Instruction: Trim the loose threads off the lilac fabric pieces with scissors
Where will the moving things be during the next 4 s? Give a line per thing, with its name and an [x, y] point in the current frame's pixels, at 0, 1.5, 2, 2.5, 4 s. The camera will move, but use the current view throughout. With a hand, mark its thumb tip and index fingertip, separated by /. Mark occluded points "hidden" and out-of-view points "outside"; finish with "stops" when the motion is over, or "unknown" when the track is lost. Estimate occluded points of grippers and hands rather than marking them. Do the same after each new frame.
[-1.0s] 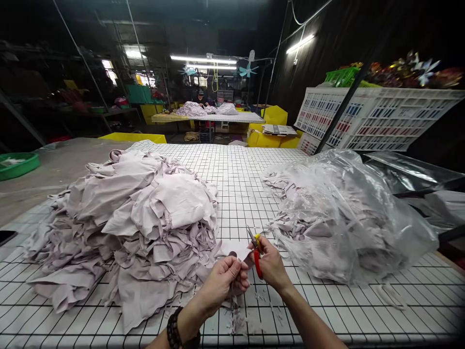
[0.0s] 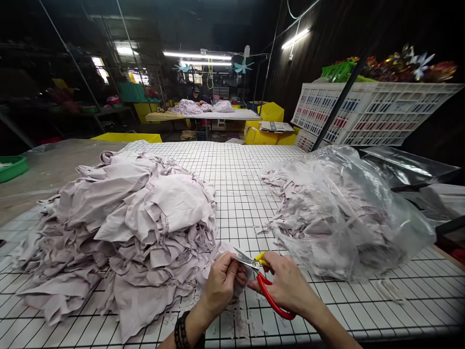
red and yellow scissors: [262, 271] [280, 242] [302, 203] [357, 199] [261, 242]
lilac fabric piece: [231, 264] [179, 189] hidden hidden hidden
bunch of lilac fabric pieces: hidden hidden hidden [313, 196] [233, 236]
left hand: [239, 261]/[244, 269] [165, 141]/[169, 144] [223, 189]/[219, 187] [324, 190]/[311, 181] [216, 248]/[221, 248]
right hand: [251, 282]/[265, 273] [281, 243]/[282, 245] [311, 208]/[310, 208] [355, 204]/[367, 202] [253, 249]/[256, 243]

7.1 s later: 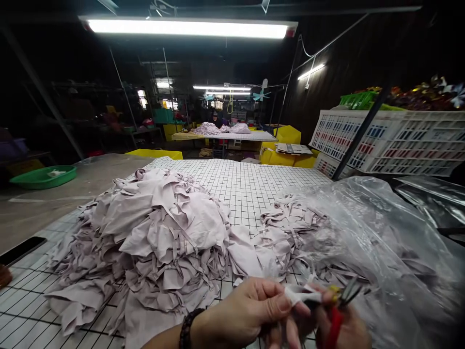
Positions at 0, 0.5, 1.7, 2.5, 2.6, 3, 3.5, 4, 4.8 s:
red and yellow scissors: [336, 308] [279, 272] [290, 309] [288, 313] [287, 313] [307, 302] [276, 247] [287, 291] [283, 327]
lilac fabric piece: [299, 302] [247, 288] [267, 294] [264, 295] [264, 295] [263, 290] [246, 277] [250, 267] [256, 281]
left hand: [288, 297]/[307, 320] [253, 271]/[260, 278] [265, 286]/[268, 296] [264, 289]/[266, 302] [264, 288]/[266, 303] [256, 290]/[258, 305] [217, 255]/[215, 269] [266, 227]/[261, 230] [271, 289]/[275, 291]
right hand: [306, 299]/[310, 298] [260, 276]/[266, 270] [280, 317]/[292, 308] [281, 314]/[296, 319] [281, 314]/[298, 320] [291, 305]/[305, 311] [272, 248]/[271, 246] [270, 288]/[277, 295] [286, 329]/[285, 328]

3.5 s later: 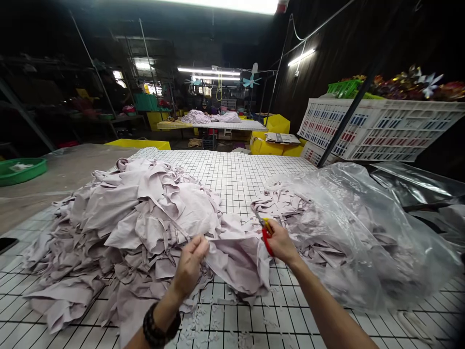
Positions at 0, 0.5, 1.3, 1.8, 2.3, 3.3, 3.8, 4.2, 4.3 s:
red and yellow scissors: [266, 233] [276, 271] [272, 302] [252, 254] [256, 267] [256, 271] [286, 251] [264, 234] [261, 232]
lilac fabric piece: [238, 262] [242, 253] [247, 265] [234, 257] [235, 266] [239, 274] [223, 229] [152, 175] [169, 199]
left hand: [209, 244]/[207, 257] [256, 215]/[252, 217] [262, 270]/[265, 272] [231, 254]/[233, 260] [233, 251]/[235, 261] [240, 256]/[240, 264] [209, 182]/[212, 188] [187, 165]/[175, 169] [196, 177]/[187, 173]
right hand: [262, 234]/[262, 232] [260, 269]/[267, 276] [275, 304]/[274, 303] [239, 251]/[242, 248] [249, 278]/[261, 269] [249, 273]/[261, 275] [274, 253]/[281, 258] [263, 238]/[264, 234] [262, 235]/[264, 232]

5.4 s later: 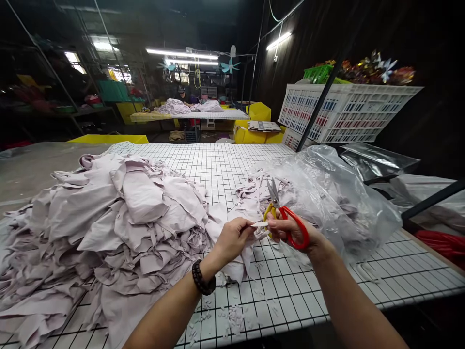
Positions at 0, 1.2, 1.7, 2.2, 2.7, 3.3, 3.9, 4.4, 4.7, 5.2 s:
red and yellow scissors: [280, 211] [265, 235] [259, 230] [256, 230] [251, 220] [252, 238] [256, 253] [254, 253] [254, 255] [253, 239]
lilac fabric piece: [251, 242] [246, 251] [249, 255] [245, 250] [238, 246] [235, 252] [236, 252] [234, 254] [234, 254] [230, 249]
left hand: [255, 228]/[258, 232] [255, 233]/[250, 244] [256, 240]/[256, 246] [258, 216]/[265, 221] [235, 225]/[239, 230] [230, 233]/[235, 240] [237, 239]/[235, 245] [235, 240]/[234, 250] [236, 241]/[235, 251] [205, 256]/[209, 268]
right hand: [270, 223]/[273, 224] [263, 247]/[261, 239] [256, 240]/[258, 233] [246, 224]/[252, 220] [240, 226]/[242, 218] [243, 242]/[248, 239] [246, 261]/[256, 252] [246, 259]/[261, 258] [246, 259]/[262, 260] unknown

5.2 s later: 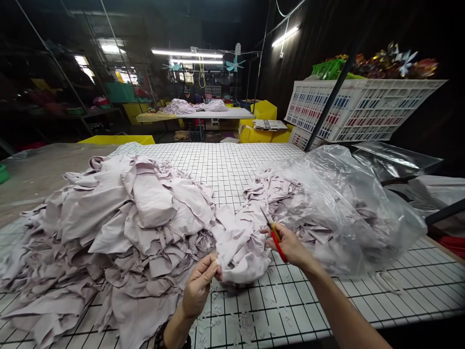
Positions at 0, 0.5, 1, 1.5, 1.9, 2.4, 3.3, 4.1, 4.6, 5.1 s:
red and yellow scissors: [265, 243] [264, 230] [266, 256] [307, 254] [304, 251] [254, 241] [264, 274] [261, 253] [259, 267] [257, 269]
lilac fabric piece: [242, 254] [227, 259] [223, 258] [227, 239] [213, 216] [233, 232] [230, 250] stops
left hand: [216, 261]/[220, 273] [194, 264]/[191, 265] [241, 266]/[238, 266] [210, 192]/[210, 197] [204, 178]/[207, 182] [223, 186]/[229, 195] [242, 261]/[246, 268] [230, 253]/[236, 258] [239, 258]/[242, 266] [238, 259]/[241, 270]

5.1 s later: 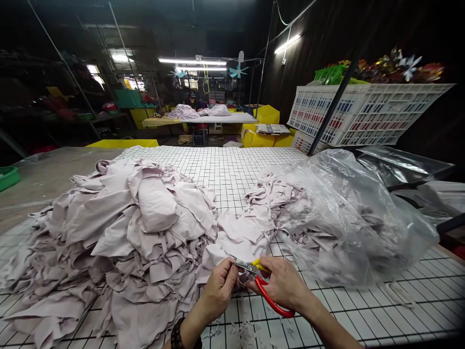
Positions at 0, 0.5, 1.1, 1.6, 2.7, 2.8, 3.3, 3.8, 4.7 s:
red and yellow scissors: [259, 276] [270, 271] [267, 266] [279, 268] [249, 265] [248, 265] [272, 274] [262, 274] [264, 278]
lilac fabric piece: [229, 257] [232, 259] [190, 211] [169, 200] stops
lilac fabric piece: hidden hidden [246, 261] [249, 258] [233, 262] [233, 263] [243, 261] [243, 266] [243, 267]
left hand: [238, 266]/[242, 277] [237, 262]/[243, 270] [185, 190]/[179, 187] [237, 231]/[227, 244] [235, 270]/[236, 280] [236, 267]/[238, 277] [245, 249]/[244, 258] [247, 256]/[245, 267] [244, 255]/[243, 266]
right hand: [252, 281]/[265, 279] [259, 276]/[271, 278] [269, 273]/[265, 266] [273, 271]/[276, 269] [242, 263]/[243, 259] [241, 264]/[243, 261] [259, 275]/[268, 273] [256, 277]/[265, 275] [255, 277]/[273, 283]

